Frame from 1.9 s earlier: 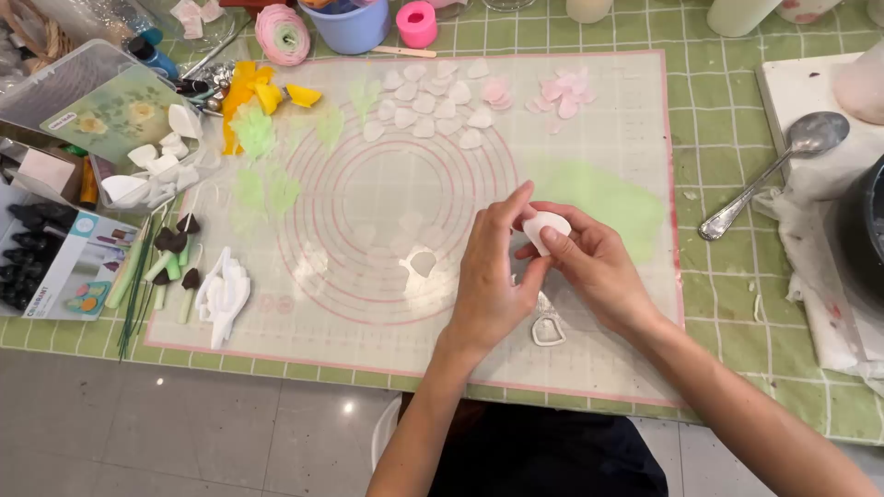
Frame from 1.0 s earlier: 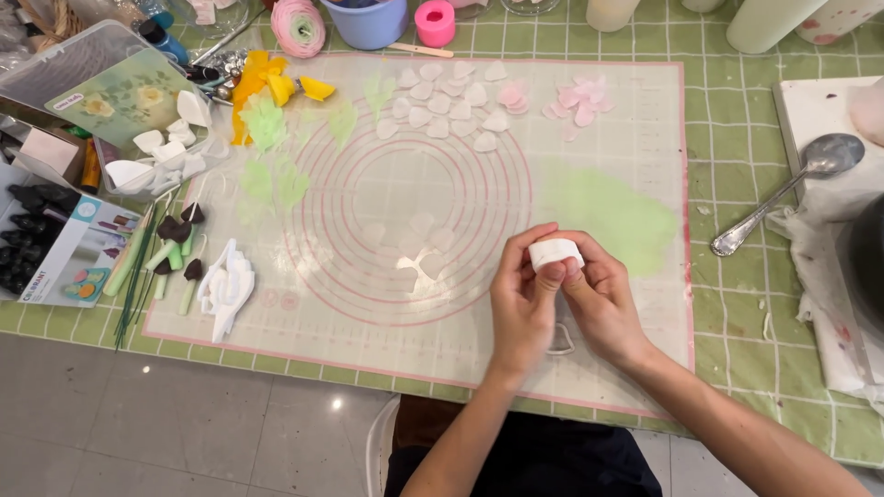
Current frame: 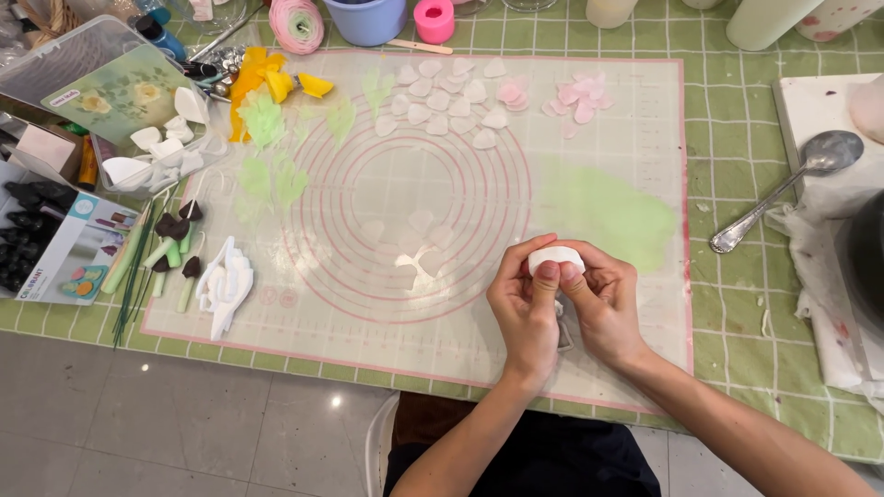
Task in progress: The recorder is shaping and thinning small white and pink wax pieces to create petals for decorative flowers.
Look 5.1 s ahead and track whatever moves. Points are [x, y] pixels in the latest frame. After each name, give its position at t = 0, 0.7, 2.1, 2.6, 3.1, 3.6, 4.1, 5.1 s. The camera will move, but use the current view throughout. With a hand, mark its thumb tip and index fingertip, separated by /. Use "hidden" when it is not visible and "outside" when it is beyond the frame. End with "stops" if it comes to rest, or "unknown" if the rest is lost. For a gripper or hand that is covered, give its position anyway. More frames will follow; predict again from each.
white concave petal mold half: [555, 265] [539, 251] [547, 262] [551, 254] [550, 245] [572, 242] [608, 234] [583, 247]
white convex petal mold half: [555, 258] [531, 250] [504, 303] stops
white wax petal: hidden hidden [545, 260] [549, 254] [548, 248] [447, 160] [424, 149] [461, 110]
left hand: [552, 260]/[552, 243] [532, 247]/[530, 234] [527, 260]/[526, 250] [527, 247]/[527, 246] [552, 265]/[542, 247] [454, 151]/[446, 142] [436, 155]/[439, 147] [408, 222]/[409, 213]
right hand: [561, 266]/[543, 251] [556, 246]/[524, 232] [584, 241]/[531, 239] [590, 238]/[539, 232] [586, 239]/[540, 226] [599, 219]/[564, 227] [630, 210]/[602, 211] [603, 220]/[566, 220]

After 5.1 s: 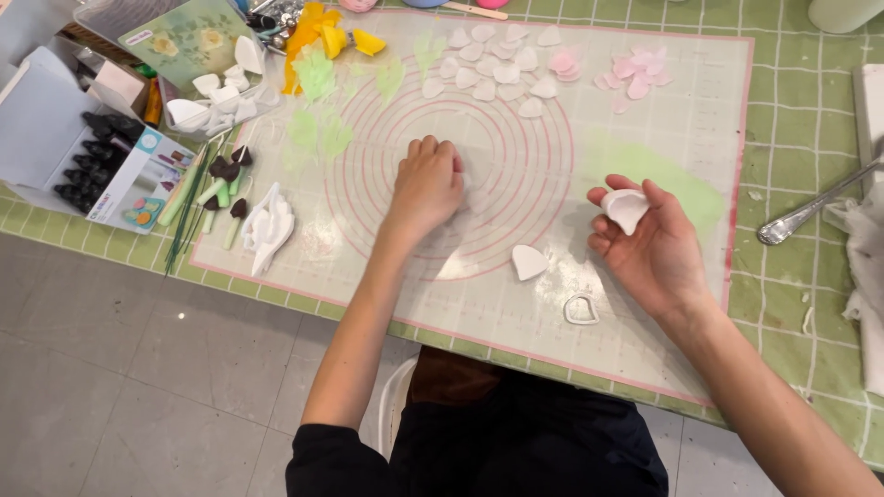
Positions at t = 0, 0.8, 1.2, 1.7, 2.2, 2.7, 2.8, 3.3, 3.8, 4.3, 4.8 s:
white concave petal mold half: [624, 210] [602, 212] [603, 208] [603, 200] [604, 197] [609, 197] [614, 195] [633, 197] [621, 204] [623, 205] [621, 196]
white convex petal mold half: [528, 261] [528, 261] [528, 261] [528, 261] [567, 212] [609, 191] [609, 193] [634, 191] [622, 198] [624, 199] [621, 191]
left hand: [450, 175]/[452, 166] [604, 199]/[592, 198] [600, 198]/[594, 194] [559, 252]/[566, 203] [572, 234]/[553, 136] [612, 217]/[628, 123] [607, 217]/[629, 129] [640, 194]/[634, 173] [608, 190]/[625, 184] [611, 194]/[625, 186] [639, 199]/[610, 164]
right hand: [650, 184]/[610, 182] [628, 190]/[585, 186] [629, 190]/[588, 187] [636, 185]/[595, 176] [644, 179]/[595, 177] [643, 179]/[596, 175] [622, 186]/[594, 170] [640, 200]/[622, 180] [618, 208]/[614, 188] [627, 206]/[615, 190] [634, 203]/[608, 175]

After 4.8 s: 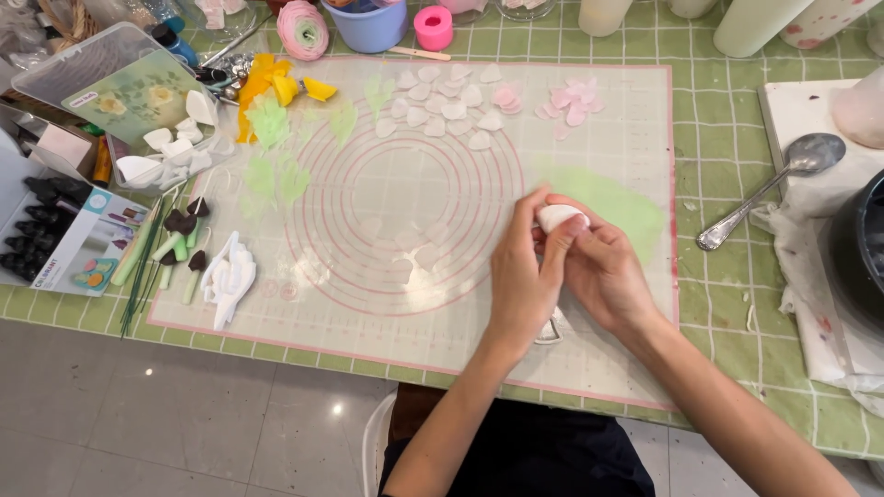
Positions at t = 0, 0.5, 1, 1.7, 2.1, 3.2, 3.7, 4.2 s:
white concave petal mold half: [562, 220] [550, 215] [551, 226] [562, 231] [558, 219] [551, 225] [549, 231] [546, 240]
white convex petal mold half: [561, 215] [536, 222] [508, 287] stops
white wax petal: hidden hidden [550, 224] [557, 228] [461, 125] [456, 135] stops
white wax petal: hidden hidden hidden hidden hidden hidden [454, 228] [545, 238]
left hand: [577, 221]/[548, 191] [551, 231]/[543, 205] [511, 243]/[509, 225] [551, 235]/[541, 218] [454, 121]/[452, 114] [433, 223]/[431, 217] [449, 225]/[445, 221] [540, 234]/[535, 232]
right hand: [575, 225]/[549, 200] [566, 214]/[536, 199] [588, 210]/[541, 206] [586, 218]/[556, 216] [591, 203]/[551, 200] [579, 211]/[541, 203] [572, 213]/[533, 210] [565, 219]/[528, 219]

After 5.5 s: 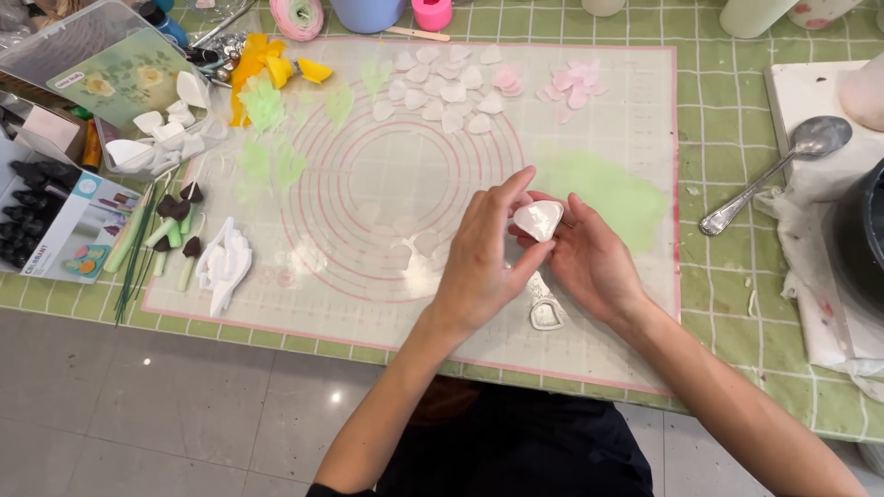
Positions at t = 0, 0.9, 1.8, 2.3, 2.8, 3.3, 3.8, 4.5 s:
white concave petal mold half: [544, 218] [567, 219] [568, 229] [579, 219] [564, 221] [561, 213] [550, 218] [553, 229]
white convex petal mold half: [533, 220] [565, 213] [567, 223] [578, 215] [563, 215] [560, 208] [528, 215] hidden
left hand: [551, 247]/[532, 172] [567, 231]/[552, 190] [543, 219]/[565, 206] [592, 220]/[569, 194] [562, 215]/[562, 204] [567, 203]/[542, 175] [537, 225]/[528, 190] [532, 231]/[532, 213]
right hand: [575, 194]/[524, 196] [573, 218]/[553, 204] [559, 234]/[558, 210] [582, 214]/[569, 208] [571, 222]/[552, 204] [577, 207]/[547, 186] [569, 208]/[536, 193] [584, 215]/[542, 220]

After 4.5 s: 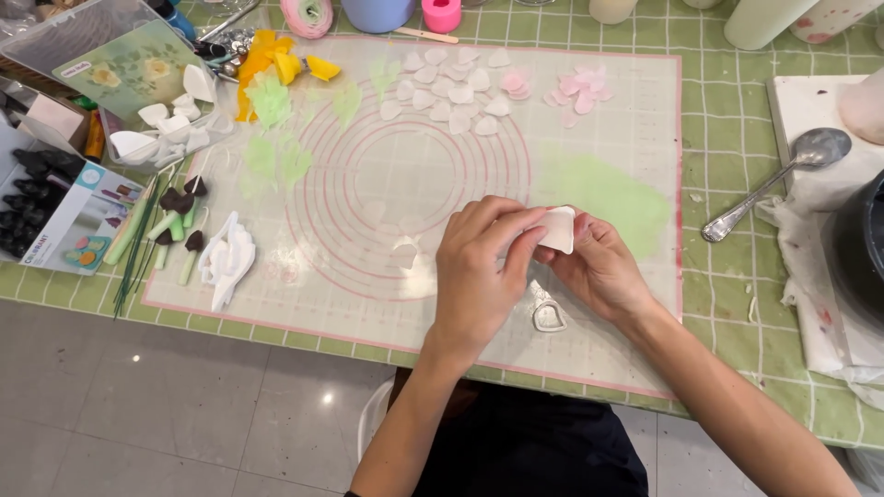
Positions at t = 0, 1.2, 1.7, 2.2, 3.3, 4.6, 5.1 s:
white wax petal: [554, 229] [551, 222] [545, 225] [547, 220] [545, 231] [405, 119] [511, 45]
left hand: [539, 230]/[540, 212] [548, 243]/[535, 220] [540, 243]/[539, 223] [529, 235]/[531, 216] [526, 224]/[526, 214] [399, 119]/[386, 100] [512, 42]/[509, 34]
right hand: [589, 216]/[546, 220] [561, 226]/[561, 216] [555, 232]/[556, 216] [565, 219]/[549, 201] [583, 212]/[541, 230] [583, 202]/[549, 211] [579, 212]/[545, 223]

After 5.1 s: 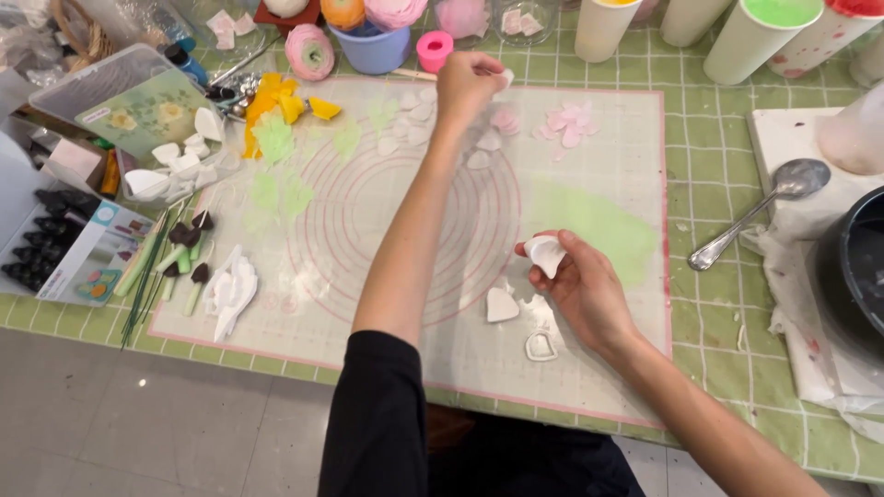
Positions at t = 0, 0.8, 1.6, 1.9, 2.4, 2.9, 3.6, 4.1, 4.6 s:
white concave petal mold half: [546, 254] [544, 258] [548, 255] [547, 256] [548, 256] [555, 252] [542, 262] [528, 269] [529, 269]
loose pile of pink wax petals: [569, 123] [569, 123] [569, 123] [578, 119] [589, 113] [602, 111] stops
left hand: [505, 76]/[503, 69] [521, 134]/[521, 102] [541, 87]/[559, 77] [549, 131]/[546, 99] [576, 149]/[587, 82] [591, 99]/[608, 58] [339, 244]/[343, 232] [352, 254]/[355, 241] [350, 248]/[359, 241]
right hand: [568, 234]/[536, 245] [567, 236]/[533, 246] [573, 233]/[538, 243] [572, 232]/[536, 243] [573, 233]/[538, 244] [581, 231]/[544, 235] [565, 247]/[528, 242] [550, 253]/[514, 251] [551, 252]/[513, 250]

